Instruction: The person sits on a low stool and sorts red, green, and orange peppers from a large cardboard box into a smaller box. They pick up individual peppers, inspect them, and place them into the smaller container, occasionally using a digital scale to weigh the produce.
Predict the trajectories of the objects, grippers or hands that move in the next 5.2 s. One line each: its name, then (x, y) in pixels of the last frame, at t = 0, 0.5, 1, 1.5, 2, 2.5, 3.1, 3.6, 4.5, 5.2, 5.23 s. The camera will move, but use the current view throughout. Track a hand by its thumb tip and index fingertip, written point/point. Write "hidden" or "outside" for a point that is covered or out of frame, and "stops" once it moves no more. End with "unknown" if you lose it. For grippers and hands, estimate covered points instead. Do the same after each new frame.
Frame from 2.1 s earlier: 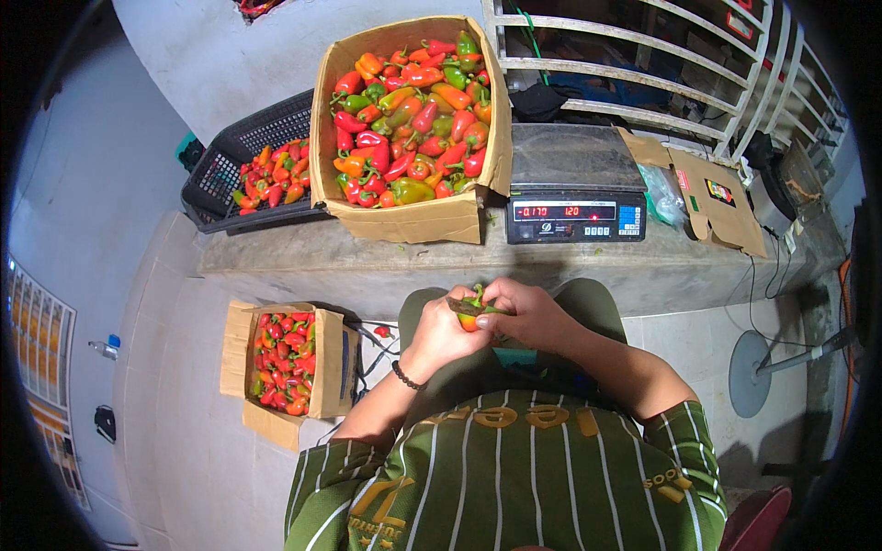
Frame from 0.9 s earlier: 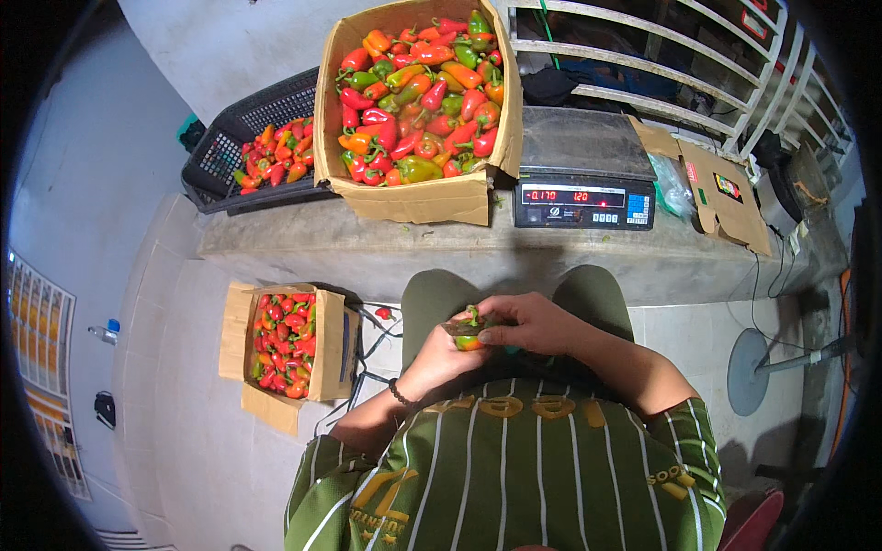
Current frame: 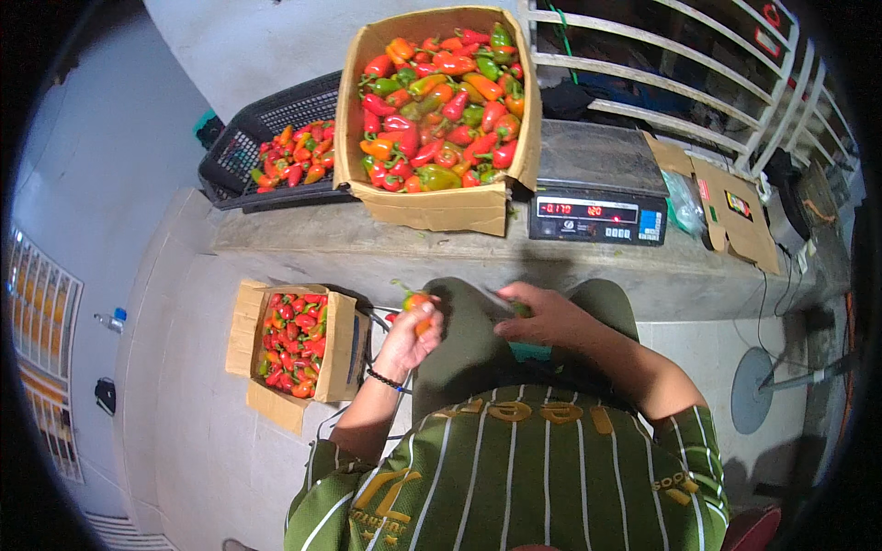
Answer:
small green-handled knife: (507, 302) (577, 293) (589, 289) (582, 288) (565, 287) (567, 293) (567, 298) (567, 295) (552, 270) (500, 314) (501, 312)
small orange-green pepper: (419, 310) (374, 236) (370, 228) (364, 216) stops
slim yellow-orange pepper: (378, 147) (378, 147) (378, 147) (383, 154) (314, 180) (336, 221) (361, 222) (379, 232) hidden (382, 230) (382, 230)
plump olive-green pepper: (437, 176) (437, 176) (437, 176) (437, 176) (437, 176) (437, 176) (437, 176) (437, 176) (409, 201) (485, 303) (486, 308)
left hand: (428, 309)/(434, 308) (373, 240)/(375, 242) (350, 167)/(331, 151) (376, 159)/(370, 148) (303, 171)/(329, 162) (313, 218)/(339, 220) (360, 223)/(359, 216) (356, 223)/(346, 220) (381, 197)/(408, 176) (454, 268)/(482, 282) (453, 269)/(482, 283)
right hand: (504, 330)/(503, 300) (568, 313)/(567, 295) (578, 306)/(577, 295) (570, 307)/(569, 290) (556, 306)/(552, 290) (559, 311)/(555, 296) (560, 315)/(556, 300) (561, 316)/(557, 300) (558, 292)/(548, 277) (507, 325)/(496, 289) (505, 325)/(495, 291)

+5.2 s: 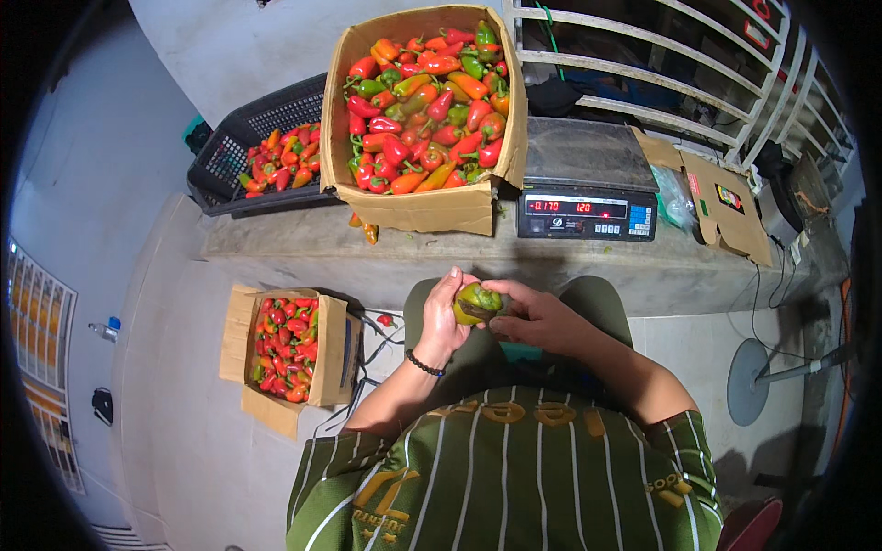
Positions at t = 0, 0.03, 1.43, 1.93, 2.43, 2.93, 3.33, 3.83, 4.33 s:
small green-handled knife: (489, 314) (491, 312) (549, 289) (549, 288) (547, 271) (537, 251) (513, 266) (488, 324) (541, 293)
plump olive-green pepper: (474, 303) (476, 308) (357, 275) (276, 137) stops
plump orange-green pepper: hidden hidden hidden hidden hidden (499, 251) (486, 274) (478, 321) (417, 308)
left hand: (443, 268)/(472, 282) (441, 270)/(471, 283) (337, 267)/(355, 255) (439, 120)/(455, 102) (471, 109)/(476, 102) (484, 214)/(493, 206) (484, 288)/(494, 258) (494, 343)/(493, 321) (389, 293)/(434, 302)
right hand: (496, 325)/(485, 289) (495, 325)/(484, 291) (553, 300)/(553, 275) (553, 295)/(550, 273) (556, 285)/(551, 265) (510, 263)/(514, 246) (513, 285)/(505, 270) (495, 338)/(494, 310) (548, 299)/(537, 290)

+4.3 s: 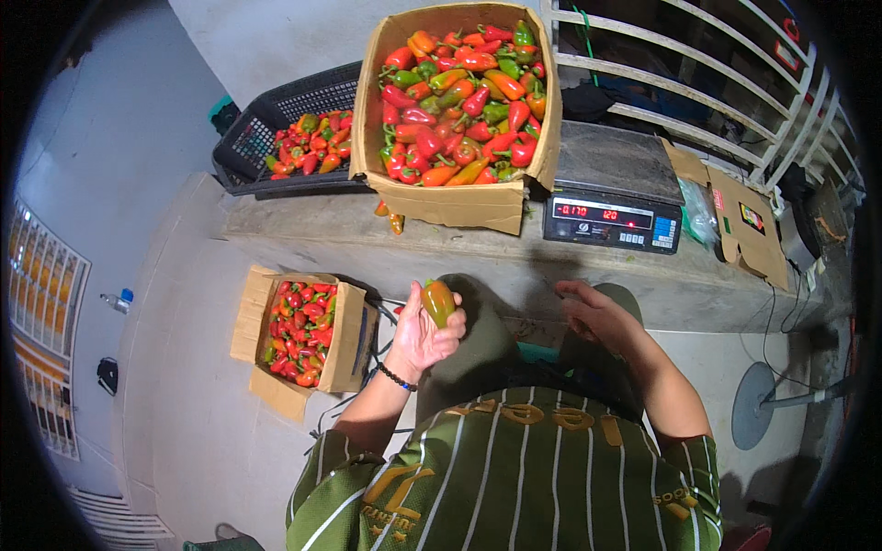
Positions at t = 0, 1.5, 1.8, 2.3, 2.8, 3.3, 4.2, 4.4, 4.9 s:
small green-handled knife: (562, 296) (563, 265) (522, 258) (512, 304) (496, 334) (557, 305) (553, 272) (536, 266) (526, 295)
short red pepper: hidden (458, 135) (498, 253) (496, 300) (486, 336) (402, 258) hidden hidden hidden
pair of red peppers: hidden hidden hidden hidden hidden hidden (440, 197) (477, 251) (503, 296)
left hand: (412, 285)/(456, 297) (441, 140)/(441, 131) (476, 252)/(482, 249) (515, 311)/(506, 296) (502, 352)/(495, 346) (393, 245)/(416, 255) (426, 174)/(465, 172) (464, 235)/(508, 228) (513, 310)/(530, 289)
right hand: (569, 303)/(559, 293) (561, 278)/(556, 245) (525, 275)/(520, 242) (511, 319)/(507, 289) (506, 348)/(496, 331) (558, 317)/(560, 291) (560, 291)/(551, 253) (544, 283)/(535, 242) (528, 304)/(521, 270)

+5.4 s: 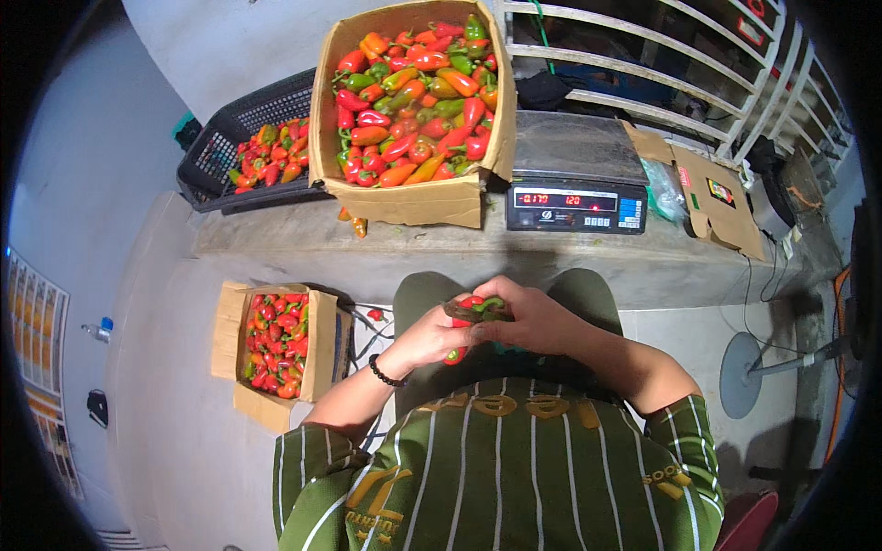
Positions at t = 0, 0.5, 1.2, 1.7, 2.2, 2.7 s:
small green-handled knife: (475, 314) (514, 298) (548, 287) (554, 289) (502, 252) (465, 290)
pair of red peppers: (463, 325) (409, 339) hidden hidden hidden hidden
long orange pepper: hidden hidden hidden hidden (407, 193) (453, 276)
left hand: (484, 330)/(492, 319) (404, 343)/(436, 330) (290, 90)/(286, 85) (451, 88)/(451, 74) (382, 179)/(422, 168) (476, 291)/(463, 282)
right hand: (473, 333)/(480, 304) (521, 308)/(517, 278) (548, 302)/(544, 285) (556, 304)/(555, 284) (509, 274)/(497, 240) (466, 304)/(466, 266)

